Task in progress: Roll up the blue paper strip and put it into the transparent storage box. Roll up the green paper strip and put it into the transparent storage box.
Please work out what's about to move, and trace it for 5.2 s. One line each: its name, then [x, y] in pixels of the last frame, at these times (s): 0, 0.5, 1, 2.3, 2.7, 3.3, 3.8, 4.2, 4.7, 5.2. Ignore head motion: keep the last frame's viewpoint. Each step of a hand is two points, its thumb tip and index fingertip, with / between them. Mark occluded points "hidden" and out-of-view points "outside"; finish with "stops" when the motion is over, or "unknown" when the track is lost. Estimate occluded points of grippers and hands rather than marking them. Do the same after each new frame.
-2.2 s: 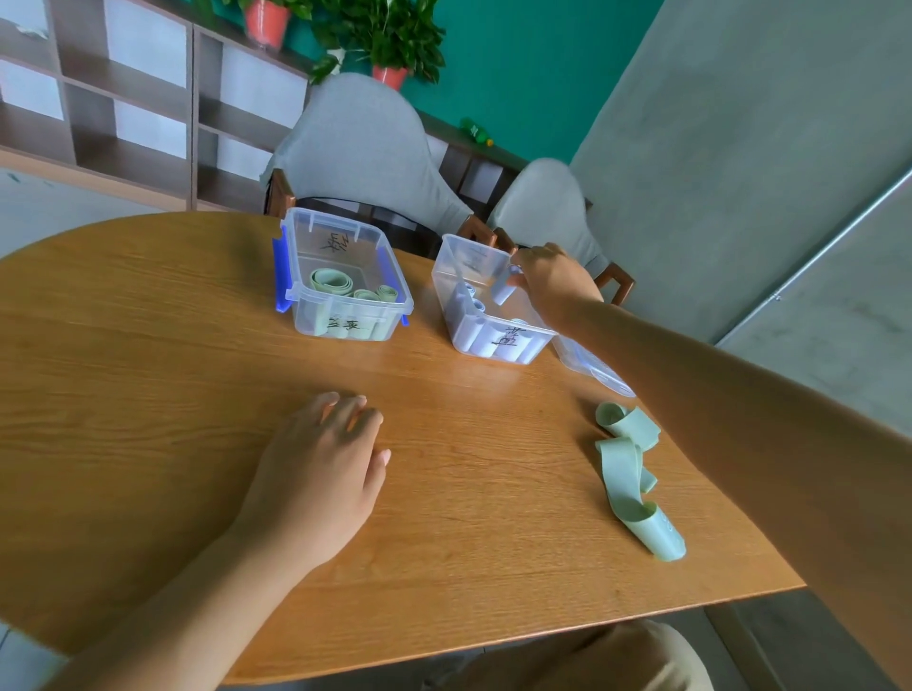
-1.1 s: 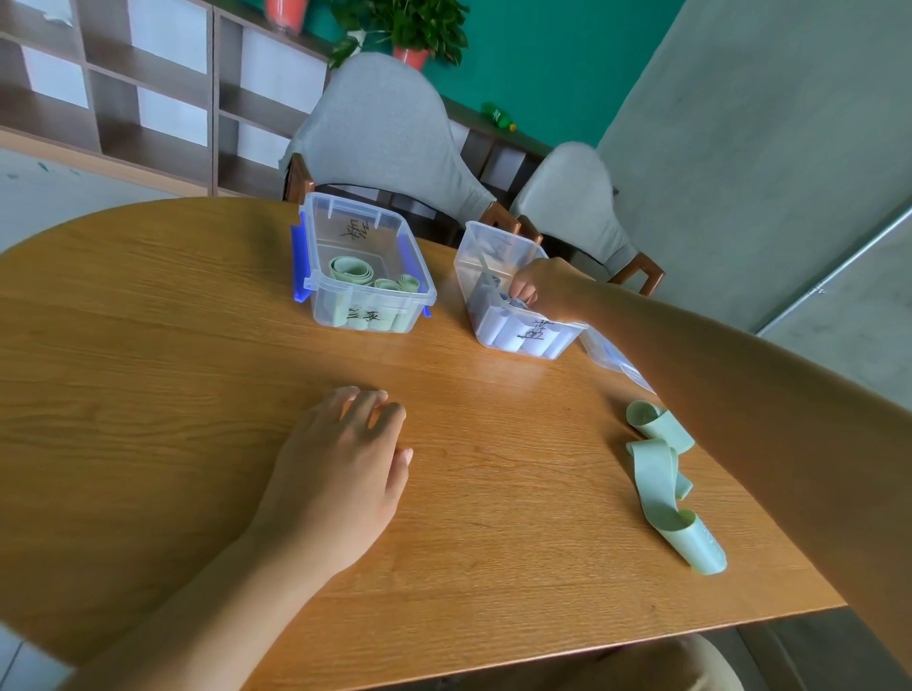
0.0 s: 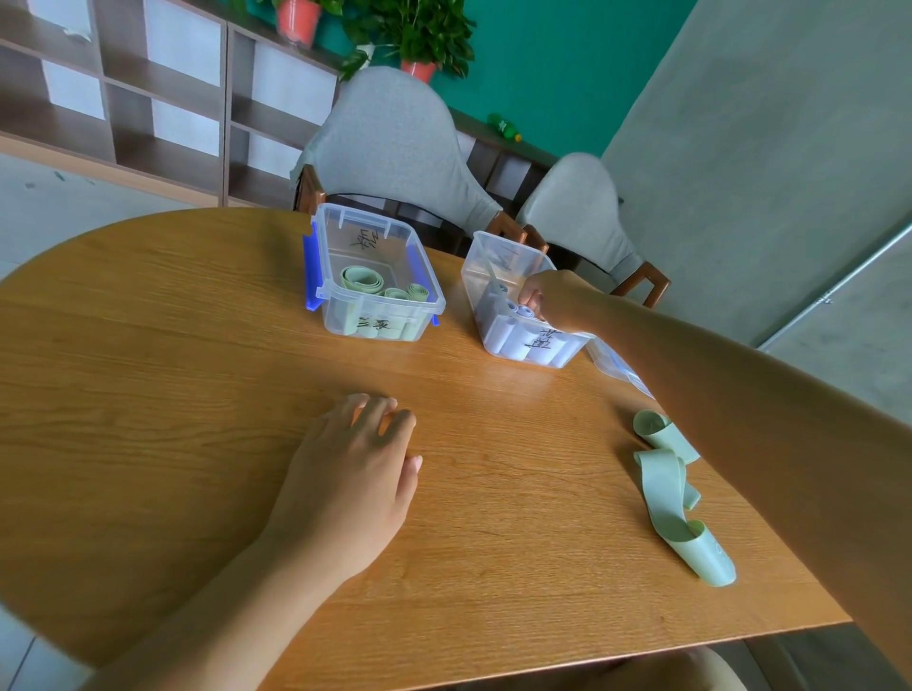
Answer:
green paper strip: [674, 516] [674, 516] [674, 516] [600, 537] [501, 517] [306, 496] [236, 471] [195, 452] [175, 459] [172, 465]
left hand: [409, 459]/[397, 432] [409, 458]/[398, 431] [408, 463]/[399, 434] [460, 451]/[461, 470] [433, 397]/[449, 406] [228, 356]/[223, 340] [153, 317]/[161, 299] [158, 340]/[177, 323] [201, 563]/[190, 575] [200, 621]/[176, 632]
right hand: [546, 302]/[522, 298] [569, 282]/[534, 285] [617, 386]/[599, 396] [566, 425]/[571, 409] [489, 443]/[491, 413] [333, 474]/[345, 439] [301, 514]/[291, 507] [256, 513]/[250, 496] [280, 569]/[256, 561] [257, 609]/[251, 603]

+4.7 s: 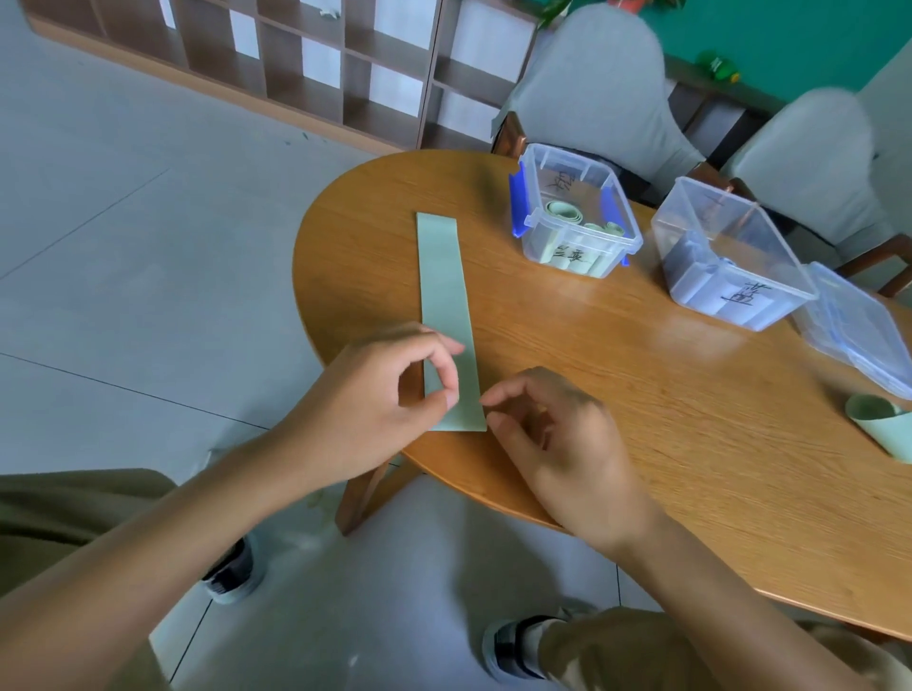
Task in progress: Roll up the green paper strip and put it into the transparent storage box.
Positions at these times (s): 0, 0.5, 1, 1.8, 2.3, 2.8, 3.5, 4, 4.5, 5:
green paper strip: [446, 316] [444, 320] [446, 318] [446, 320] [446, 319] [444, 316] [444, 273] [443, 256] [429, 269] [440, 268]
left hand: [452, 393]/[449, 396] [448, 432]/[437, 431] [451, 418]/[432, 429] [443, 409]/[433, 421] [451, 417]/[436, 414] [446, 394]/[434, 385] [424, 328]/[424, 304] [426, 283]/[428, 252] [388, 270]/[412, 267] [445, 325]/[438, 295]
right hand: [499, 417]/[486, 404] [480, 440]/[479, 432] [475, 418]/[479, 427] [498, 420]/[484, 433] [472, 417]/[474, 419] [473, 398]/[479, 369] [462, 336]/[464, 290] [463, 276]/[458, 238] [469, 252]/[467, 210] [485, 256]/[472, 240]

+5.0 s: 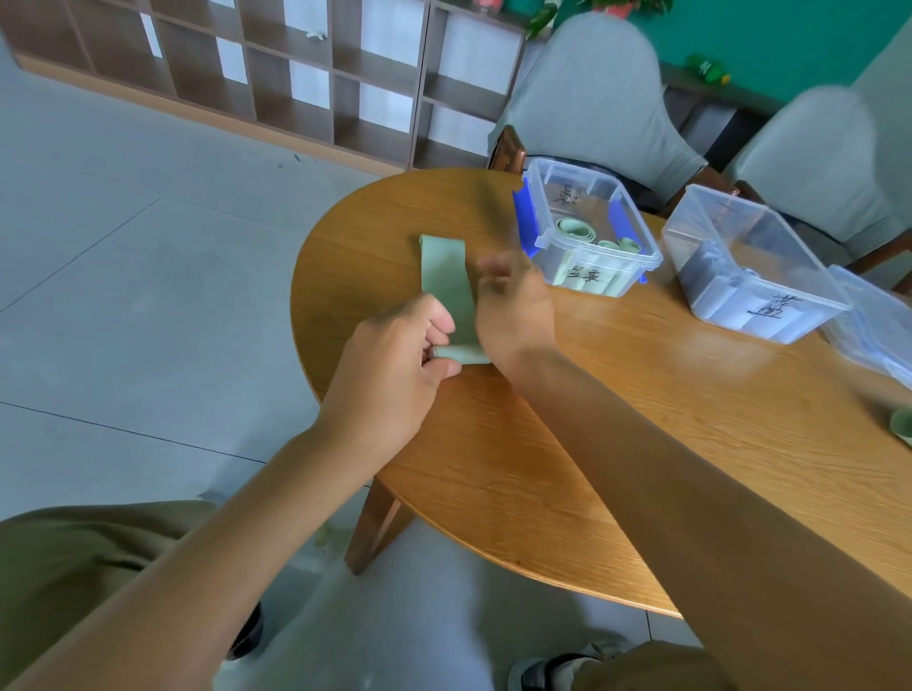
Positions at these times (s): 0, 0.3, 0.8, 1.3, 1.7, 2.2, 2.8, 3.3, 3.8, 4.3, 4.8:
green paper strip: [450, 301] [475, 326] [489, 343] [493, 347] [495, 348] [497, 350] [496, 348] [495, 333] [493, 320] [491, 309] [495, 312]
left hand: [458, 363]/[450, 331] [465, 390]/[465, 355] [478, 410]/[479, 378] [445, 408]/[475, 349] [480, 432]/[488, 371] [486, 429]/[480, 365] [452, 418]/[481, 375] [454, 416]/[459, 371] [450, 374]/[467, 328] [481, 353]/[482, 319] [468, 334]/[480, 299]
right hand: [496, 282]/[480, 265] [511, 361]/[510, 362] [505, 418]/[514, 386] [527, 450]/[512, 393] [517, 464]/[502, 393] [533, 465]/[511, 395] [531, 463]/[514, 399] [520, 426]/[518, 359] [525, 414]/[498, 369] [524, 373]/[494, 331] [517, 391]/[522, 316]

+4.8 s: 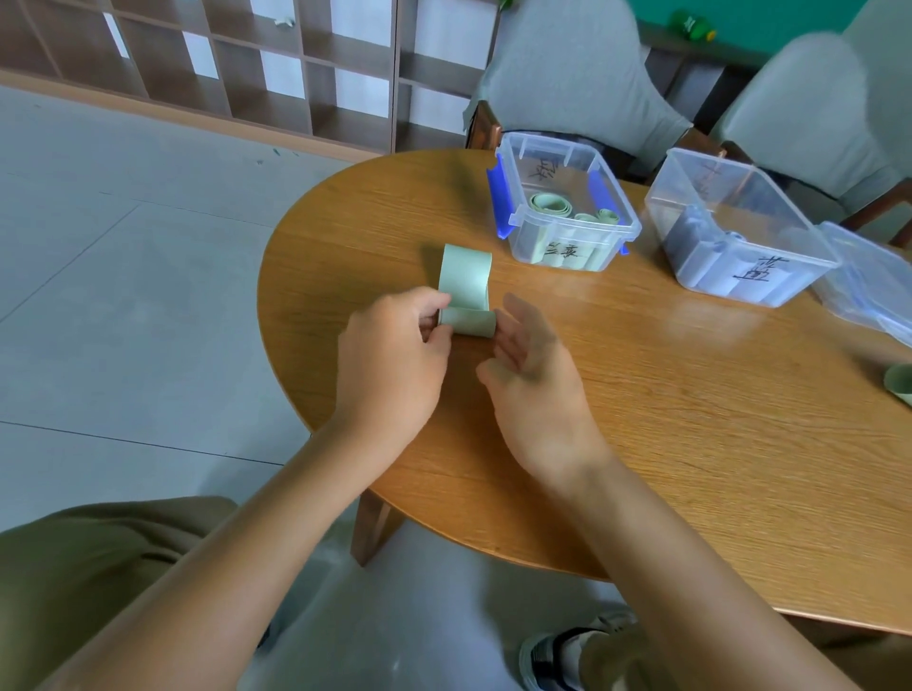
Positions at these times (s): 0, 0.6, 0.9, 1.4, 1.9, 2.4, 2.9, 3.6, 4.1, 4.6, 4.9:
green paper strip: [466, 295] [479, 304] [480, 308] [478, 297] [478, 286] [472, 282] [468, 270] [466, 304] [473, 329] [472, 322] [472, 314]
left hand: [440, 320]/[451, 283] [468, 351]/[485, 339] [463, 345]/[474, 307] [457, 358]/[467, 308] [452, 331]/[459, 271] [449, 325]/[430, 245] [440, 322]/[431, 261] [457, 322]/[443, 266] [464, 334]/[461, 303] [450, 341]/[450, 288] [469, 330]/[457, 294]
right hand: [494, 375]/[495, 297] [498, 383]/[501, 316] [505, 395]/[492, 330] [500, 373]/[483, 306] [496, 356]/[483, 305] [492, 338]/[472, 296] [484, 294]/[472, 251] [482, 318]/[477, 290] [502, 348]/[508, 301] [494, 350]/[484, 296] [484, 338]/[476, 302]

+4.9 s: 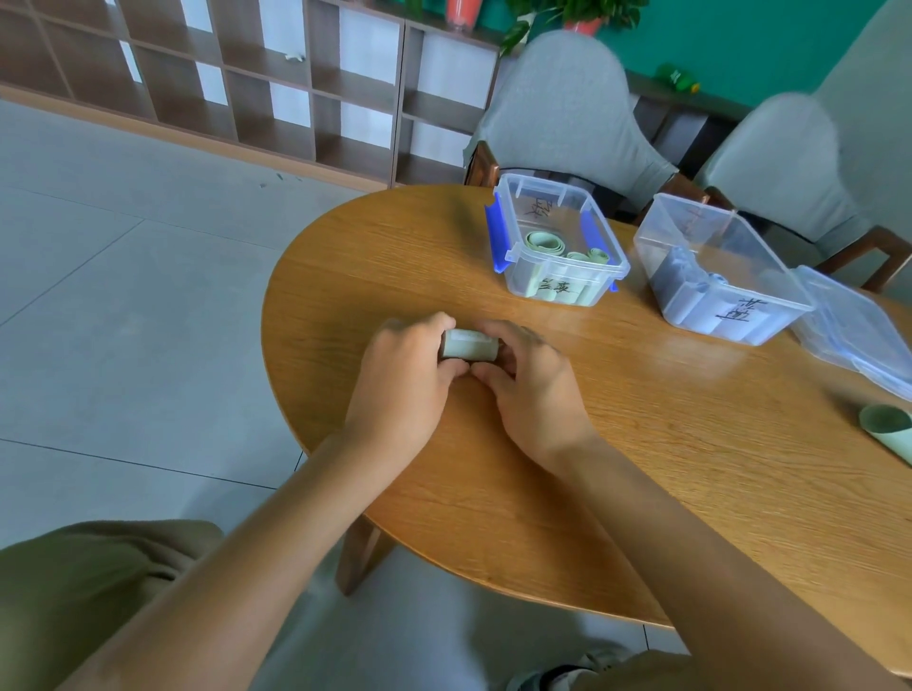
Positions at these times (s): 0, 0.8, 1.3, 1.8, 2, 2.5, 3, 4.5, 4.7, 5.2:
green paper strip: [469, 345] [489, 321] [587, 205] [579, 231] [580, 242] [574, 245] stops
green paper strip: [888, 429] [888, 429] [888, 429] [888, 429] [888, 429] [888, 429] [888, 429] [888, 429] [888, 429] [829, 401]
left hand: [465, 360]/[455, 325] [480, 326]/[469, 324] [488, 354]/[471, 339] [490, 360]/[473, 342] [489, 359]/[474, 341] [490, 357]/[474, 339] [490, 357]/[476, 337] [490, 361]/[482, 336] [494, 366]/[487, 337] [495, 366]/[487, 342]
right hand: [480, 368]/[473, 333] [512, 312]/[510, 304] [613, 198]/[615, 188] [611, 220]/[584, 205] [594, 235]/[570, 221] [603, 235]/[567, 233] [605, 231]/[568, 229] [656, 315]/[659, 313] [734, 372]/[731, 361] [872, 444]/[877, 418]

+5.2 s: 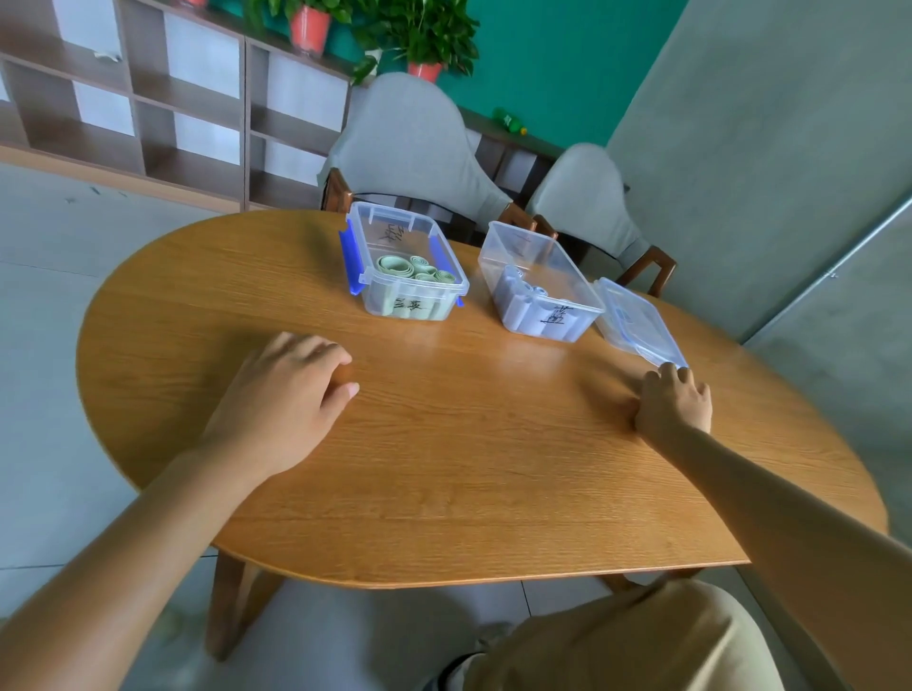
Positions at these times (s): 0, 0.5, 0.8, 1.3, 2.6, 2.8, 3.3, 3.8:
green paper strip: [622, 384] [580, 367] [552, 356] [430, 363] [320, 349] [311, 357] [309, 364] [303, 371]
left hand: [353, 382]/[345, 361] [351, 385]/[345, 364] [354, 384]/[347, 362] [371, 331]/[404, 374] [307, 297]/[274, 247] [300, 304]/[274, 251] [294, 329]/[284, 285] [295, 313]/[301, 268]
right hand: [650, 408]/[651, 388] [632, 370]/[638, 366] [572, 330]/[568, 333] [446, 329]/[433, 326] [352, 384]/[343, 379] [345, 402]/[339, 386] [340, 450]/[344, 407] [340, 461]/[327, 429]

